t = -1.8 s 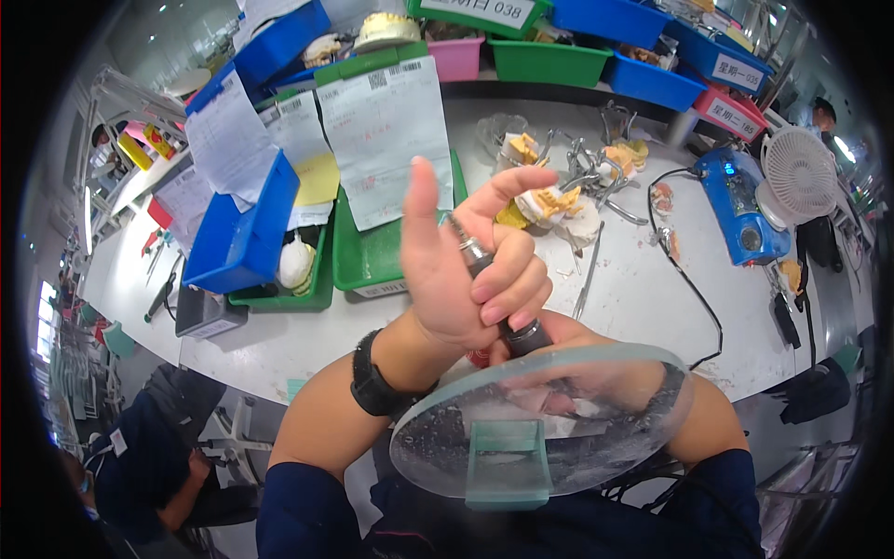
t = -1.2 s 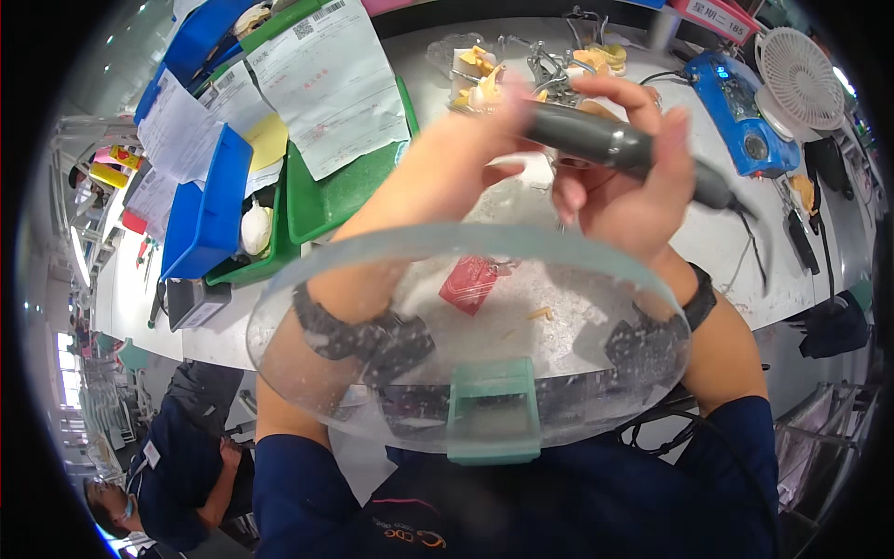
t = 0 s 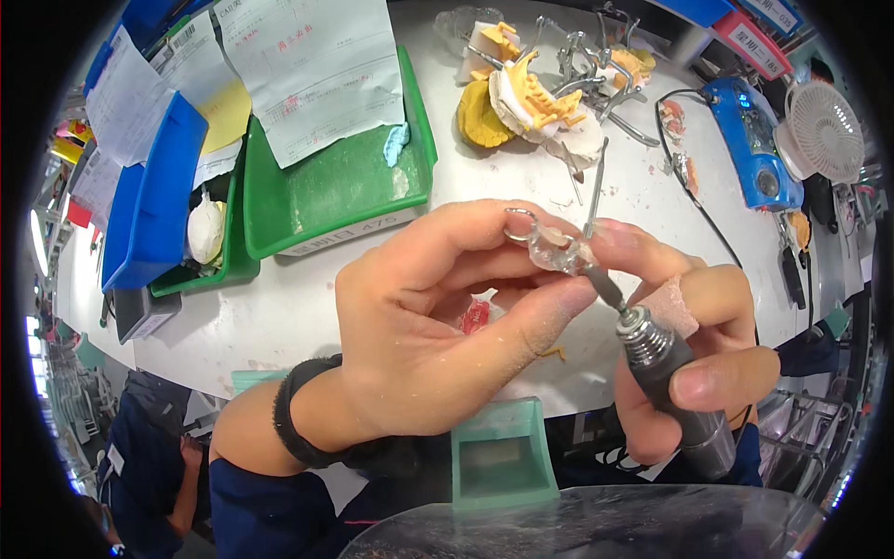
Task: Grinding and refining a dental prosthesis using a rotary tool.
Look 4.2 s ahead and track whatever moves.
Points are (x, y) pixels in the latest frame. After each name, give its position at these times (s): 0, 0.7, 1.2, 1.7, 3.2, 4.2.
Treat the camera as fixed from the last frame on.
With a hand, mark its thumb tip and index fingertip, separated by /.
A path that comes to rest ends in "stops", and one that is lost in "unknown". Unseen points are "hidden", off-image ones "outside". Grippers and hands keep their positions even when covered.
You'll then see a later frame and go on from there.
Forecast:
dark gray rotary handpiece: (676, 386) (655, 390) (658, 392) (652, 394) (656, 386) (720, 257)
metal-framed partial denture: (553, 249) (558, 270) (559, 273) (553, 272) (549, 264) (573, 222)
left hand: (556, 309)/(551, 218) (539, 314)/(533, 235) (533, 313)/(545, 238) (520, 307)/(547, 238) (527, 299)/(531, 231) (525, 261)/(524, 210)
right hand: (640, 470)/(704, 370) (640, 456)/(688, 375) (625, 452)/(673, 371) (619, 452)/(664, 373) (636, 445)/(680, 365) (635, 239)/(714, 148)

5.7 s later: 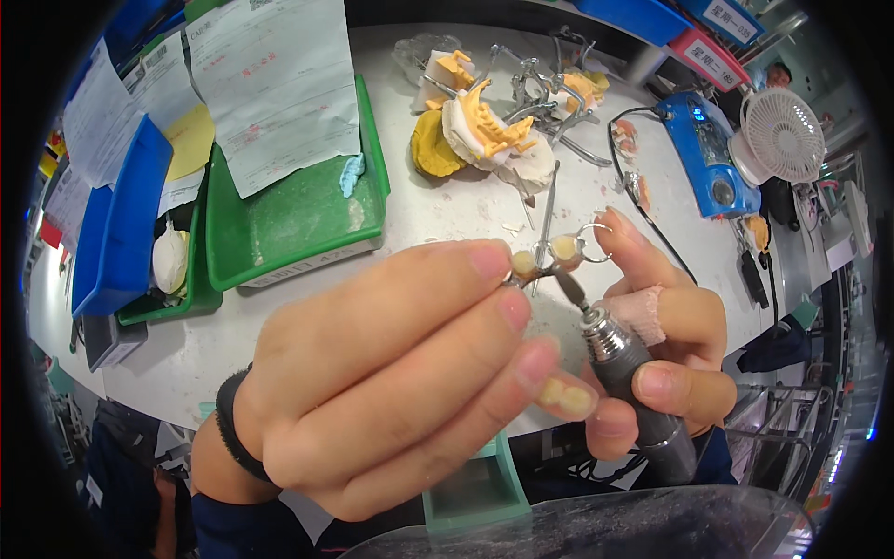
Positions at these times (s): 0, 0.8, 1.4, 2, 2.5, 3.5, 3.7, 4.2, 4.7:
dark gray rotary handpiece: (637, 391) (636, 392) (643, 390) (620, 377) (637, 389) (632, 397) (640, 410) (621, 408) (621, 397)
metal-framed partial denture: (520, 284) (516, 284) (527, 283) (505, 281) (509, 284) (503, 295) (522, 311) (514, 311) (510, 303)
left hand: (499, 368)/(528, 343) (513, 400)/(510, 338) (461, 317)/(463, 293) (465, 305)/(467, 227) (465, 295)/(467, 236) (495, 406)/(501, 355) (503, 417)/(517, 375) (498, 420)/(501, 373) (488, 400)/(503, 363)
right hand: (616, 425)/(653, 379) (614, 433)/(659, 379) (597, 433)/(663, 386) (571, 412)/(628, 387) (592, 423)/(643, 371) (595, 442)/(654, 391) (606, 459)/(661, 400) (577, 456)/(630, 402) (591, 455)/(639, 391)

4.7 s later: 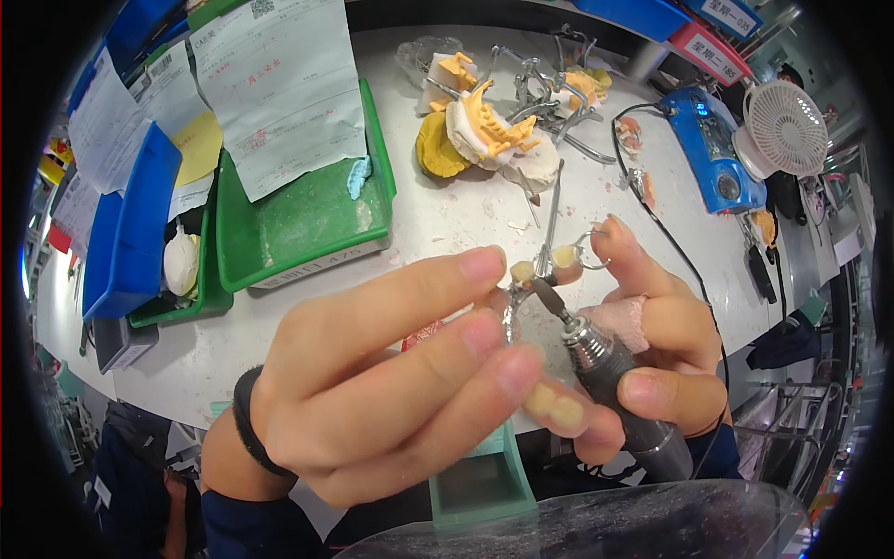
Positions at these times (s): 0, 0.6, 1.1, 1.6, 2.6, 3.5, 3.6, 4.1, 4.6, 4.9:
dark gray rotary handpiece: (626, 394) (638, 398) (626, 402) (695, 359) (643, 395) (633, 380) (616, 385) (628, 382) (680, 384) (633, 369)
metal-framed partial denture: (514, 300) (515, 302) (508, 304) (509, 276) (521, 270) (529, 278) (518, 273) (517, 270) (530, 276) (487, 256)
left hand: (494, 398)/(506, 360) (486, 399)/(512, 359) (476, 389)/(507, 365) (479, 355)/(509, 326) (492, 342)/(506, 201) (505, 367)/(507, 201) (505, 364)/(506, 198) (507, 354)/(506, 192) (496, 348)/(511, 193) (478, 277)/(478, 219)
right hand: (596, 453)/(643, 388) (604, 446)/(650, 385) (581, 459)/(633, 386) (686, 424)/(719, 326) (626, 440)/(682, 384) (564, 423)/(629, 379) (560, 420)/(621, 376) (572, 410)/(638, 360) (655, 440)/(703, 357) (618, 434)/(689, 333)

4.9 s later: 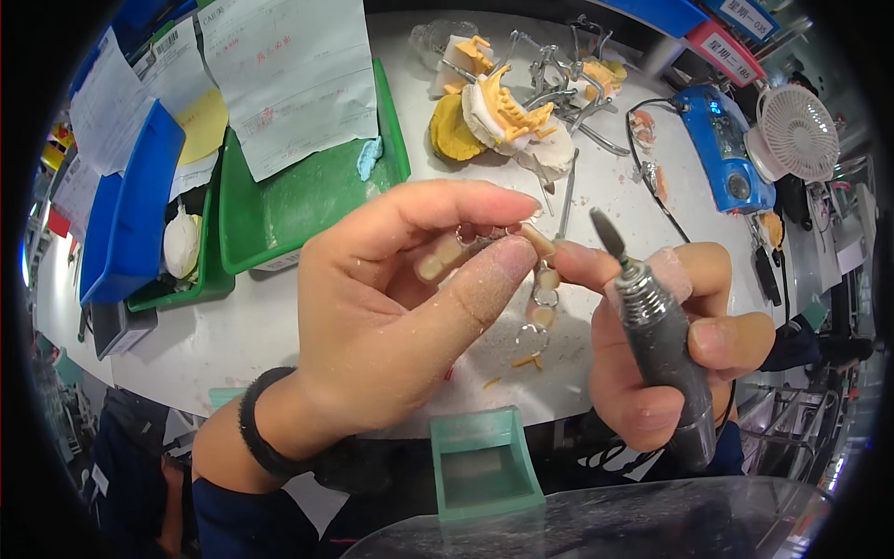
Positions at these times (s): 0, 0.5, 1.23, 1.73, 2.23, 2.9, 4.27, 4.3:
dark gray rotary handpiece: (668, 363) (647, 382) (641, 385) (642, 389) (650, 386) (636, 382) (645, 379) (646, 380)
metal-framed partial denture: (522, 238) (527, 257) (536, 262) (535, 259) (538, 259) (530, 256) (533, 247) (534, 247)
left hand: (509, 260)/(511, 199) (519, 293)/(518, 216) (499, 290)/(503, 213) (498, 284)/(507, 207) (501, 284)/(511, 208) (493, 282)/(499, 200) (503, 270)/(500, 172) (502, 271)/(500, 172)
right hand: (647, 430)/(725, 327) (608, 422)/(698, 360) (603, 389)/(666, 371) (586, 392)/(652, 382) (614, 403)/(677, 362) (585, 384)/(650, 365) (606, 397)/(669, 356) (604, 396)/(669, 355)

